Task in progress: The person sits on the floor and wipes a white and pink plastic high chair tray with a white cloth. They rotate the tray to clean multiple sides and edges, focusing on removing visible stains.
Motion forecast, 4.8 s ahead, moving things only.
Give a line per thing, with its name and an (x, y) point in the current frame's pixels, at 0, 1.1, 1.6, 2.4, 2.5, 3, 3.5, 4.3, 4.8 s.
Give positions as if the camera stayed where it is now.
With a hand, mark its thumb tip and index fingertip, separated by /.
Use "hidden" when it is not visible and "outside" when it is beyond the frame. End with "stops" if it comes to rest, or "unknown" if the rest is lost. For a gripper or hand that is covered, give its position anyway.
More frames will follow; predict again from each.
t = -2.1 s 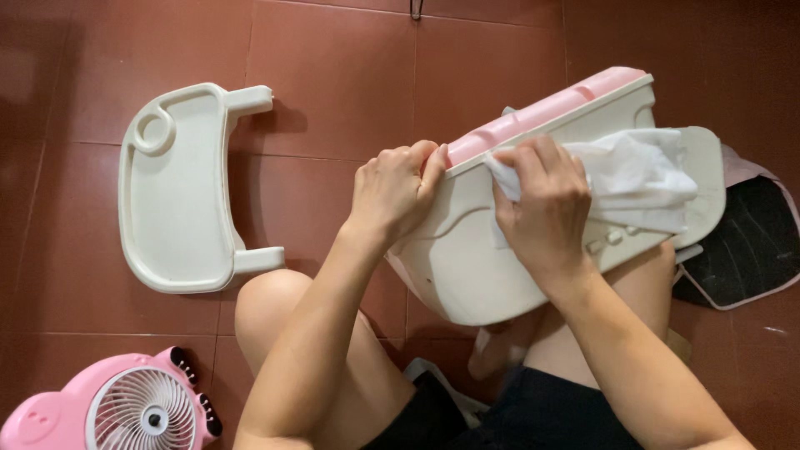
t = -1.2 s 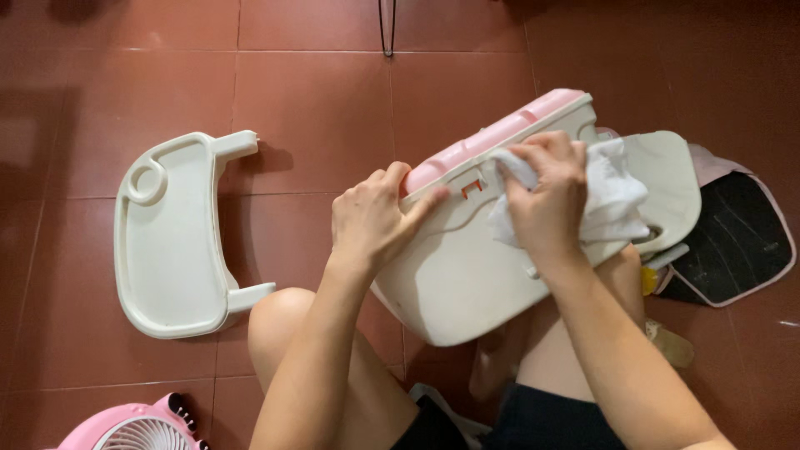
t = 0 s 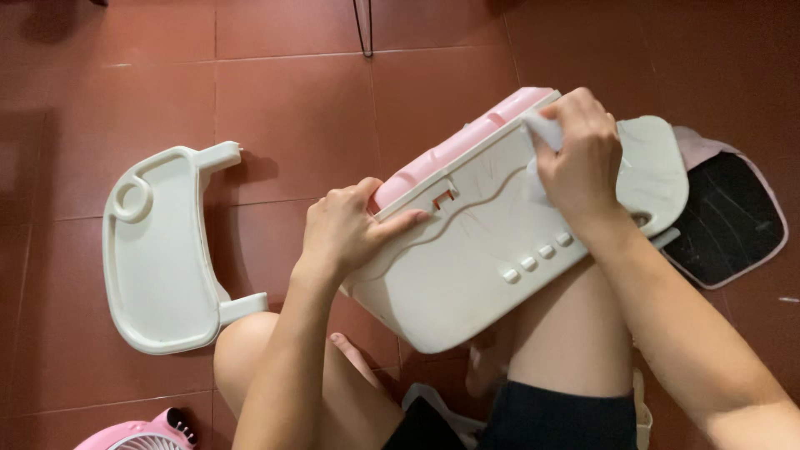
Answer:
white and pink plastic high chair seat: (469, 225) (468, 236) (465, 232) (454, 239) (456, 228) (451, 230) (453, 234) (455, 233) (456, 227)
white cloth: (542, 144) (580, 153) (563, 189) (553, 208) (574, 182) (551, 191) (554, 189) (551, 182) (553, 203)
left hand: (422, 220)/(380, 207) (413, 210)/(382, 199) (413, 206)/(381, 199) (417, 210)/(382, 205) (417, 209)/(379, 210) (417, 210)/(380, 209) (419, 209)/(378, 213) (404, 180)/(383, 204) (401, 205)/(377, 188)
right hand: (520, 136)/(536, 134) (562, 147)/(570, 139) (543, 219)/(543, 213) (460, 246)/(463, 237) (464, 243)/(464, 231) (469, 241)/(469, 230) (484, 236)/(488, 223) (467, 218)/(472, 207) (447, 216)/(455, 205)

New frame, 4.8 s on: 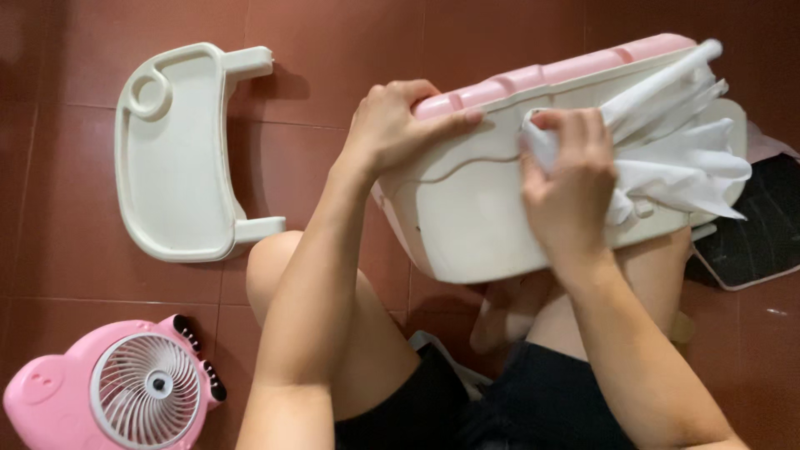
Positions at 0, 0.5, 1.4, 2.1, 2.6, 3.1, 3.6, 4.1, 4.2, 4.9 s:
white and pink plastic high chair seat: (525, 162) (517, 128) (494, 117) (478, 174) (481, 161) (470, 174) (472, 182) (503, 201) (520, 189) (520, 150)
white cloth: (656, 144) (673, 168) (560, 123) (513, 274) (559, 210) (595, 135) (584, 87) (613, 137) (624, 146) (511, 232)
left hand: (474, 126)/(439, 109) (441, 103)/(413, 115) (428, 147)/(403, 168) (460, 163)/(393, 155) (456, 177)/(395, 166) (458, 180)/(392, 167) (457, 186)/(393, 160) (461, 218)/(418, 154) (451, 225)/(420, 161) (404, 260)/(411, 183)
right hand: (520, 148)/(535, 134) (658, 193)/(665, 195) (582, 73)/(618, 24) (539, 248)/(570, 221) (582, 190)/(607, 174) (516, 135)/(561, 73) (471, 139)/(467, 88) (576, 165)/(586, 109) (576, 186)/(599, 120) (509, 245)/(506, 227)

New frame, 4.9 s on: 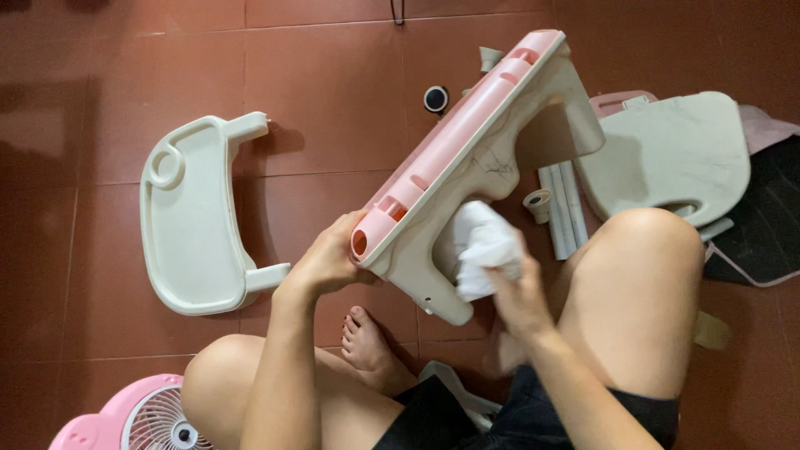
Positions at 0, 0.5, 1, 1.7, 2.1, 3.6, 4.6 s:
white and pink plastic high chair seat: (481, 169) (480, 176) (480, 176) (480, 176) (480, 176) (443, 155) (440, 156)
white cloth: (485, 247) (562, 270) (521, 330) (576, 288) (712, 157) (624, 93) (571, 57)
left hand: (379, 285)/(381, 213) (442, 266)/(416, 195) (504, 336)/(492, 342) (570, 314)/(549, 280) (490, 165)/(445, 101) (395, 198)/(378, 130) (397, 199)/(376, 130)
right hand: (483, 260)/(480, 243) (599, 253)/(536, 223) (566, 321)/(536, 304) (616, 296)/(618, 283) outside (556, 75)/(554, 65) (563, 54)/(566, 41)

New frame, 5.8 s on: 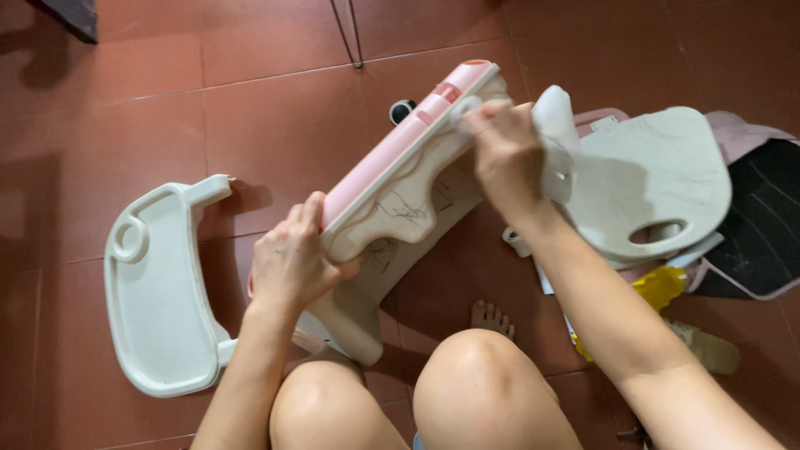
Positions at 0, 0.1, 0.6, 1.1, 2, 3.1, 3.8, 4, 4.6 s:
white and pink plastic high chair seat: (385, 206) (390, 203) (386, 204) (392, 203) (385, 201) (385, 176) (380, 167) (374, 170) (376, 156)
white cloth: (552, 135) (549, 140) (532, 155) (529, 165) (504, 180) (446, 179) (433, 184) (383, 204) (357, 210)
left hand: (355, 262)/(321, 198) (356, 260)/(322, 198) (357, 264)/(322, 196) (360, 261)/(321, 200) (363, 267)/(310, 191) (349, 259)/(297, 206) (358, 267)/(293, 203) (358, 269)/(292, 202) (355, 282)/(308, 190)
right hand: (469, 135)/(456, 123) (471, 132)/(460, 122) (443, 153)/(430, 145) (440, 160)/(423, 149) (423, 174)/(405, 162) (389, 191)/(368, 180) (375, 198)/(353, 186) (368, 212)/(344, 204) (371, 220)/(348, 215)

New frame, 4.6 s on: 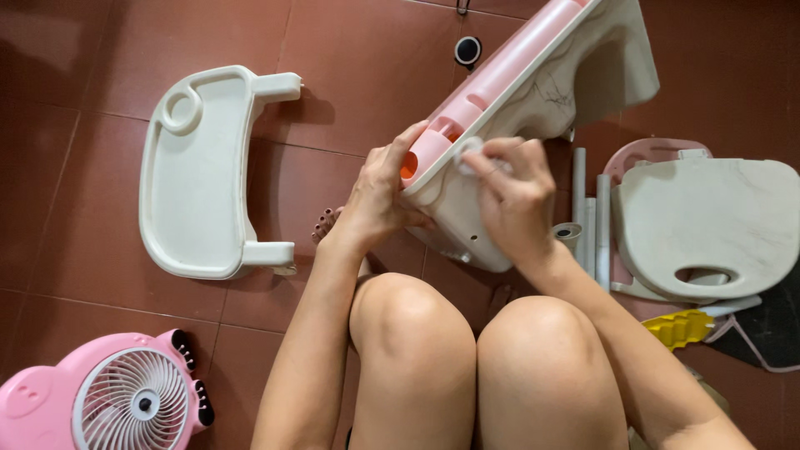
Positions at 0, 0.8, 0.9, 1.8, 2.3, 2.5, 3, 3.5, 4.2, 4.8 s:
white and pink plastic high chair seat: (525, 106) (531, 103) (535, 118) (535, 118) (535, 118) (535, 118) (527, 99) (525, 93) (528, 92) (543, 90)
white cloth: (475, 156) (535, 185) (542, 185) (603, 167) (635, 157) (611, 164) (474, 150) (478, 154) (472, 192) (488, 169)
left hand: (429, 230)/(426, 123) (443, 219)/(410, 116) (453, 213)/(423, 110) unknown
right hand: (482, 172)/(467, 157) (553, 135)/(543, 116) (563, 134)/(552, 117) outside (737, 113)/(735, 119) (702, 117)/(701, 121) (473, 141)/(477, 132) (470, 135)/(478, 136) (458, 158)/(472, 156) (482, 138)/(492, 143)

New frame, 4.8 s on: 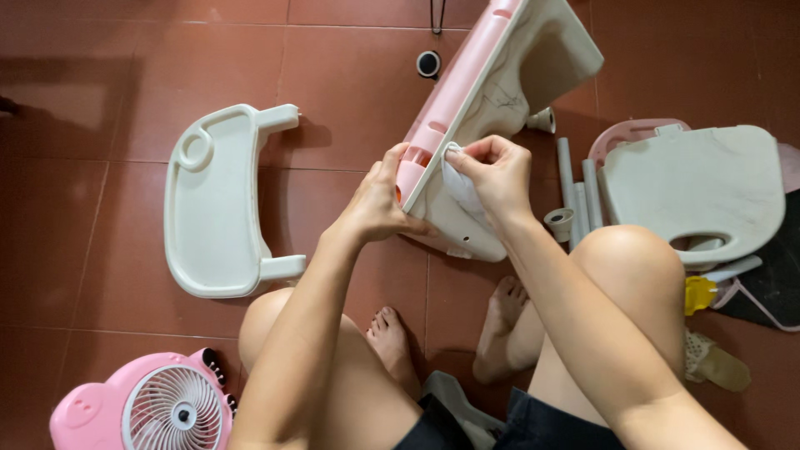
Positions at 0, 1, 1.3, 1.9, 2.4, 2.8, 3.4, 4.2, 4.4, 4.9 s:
white cloth: (460, 185) (453, 215) (446, 219) (447, 212) (450, 207) (453, 206) (521, 209) (467, 188) (481, 167) (443, 199)
left hand: (427, 237)/(408, 140) (412, 237)/(408, 135) (410, 237)/(407, 136) (407, 238)/(406, 137) (407, 236)/(407, 137) (410, 231)/(408, 128) (436, 209)/(421, 105) (435, 215)/(397, 129) (450, 205)/(399, 131) (436, 223)/(404, 130)
right hand: (450, 157)/(460, 160) (434, 200)/(441, 199) (429, 200)/(439, 198) (438, 182)/(448, 185) (442, 176)/(452, 176) (437, 175)/(447, 177) (444, 199)/(457, 204) (460, 162)/(466, 163) (481, 146)/(484, 146) (433, 185)/(437, 182)

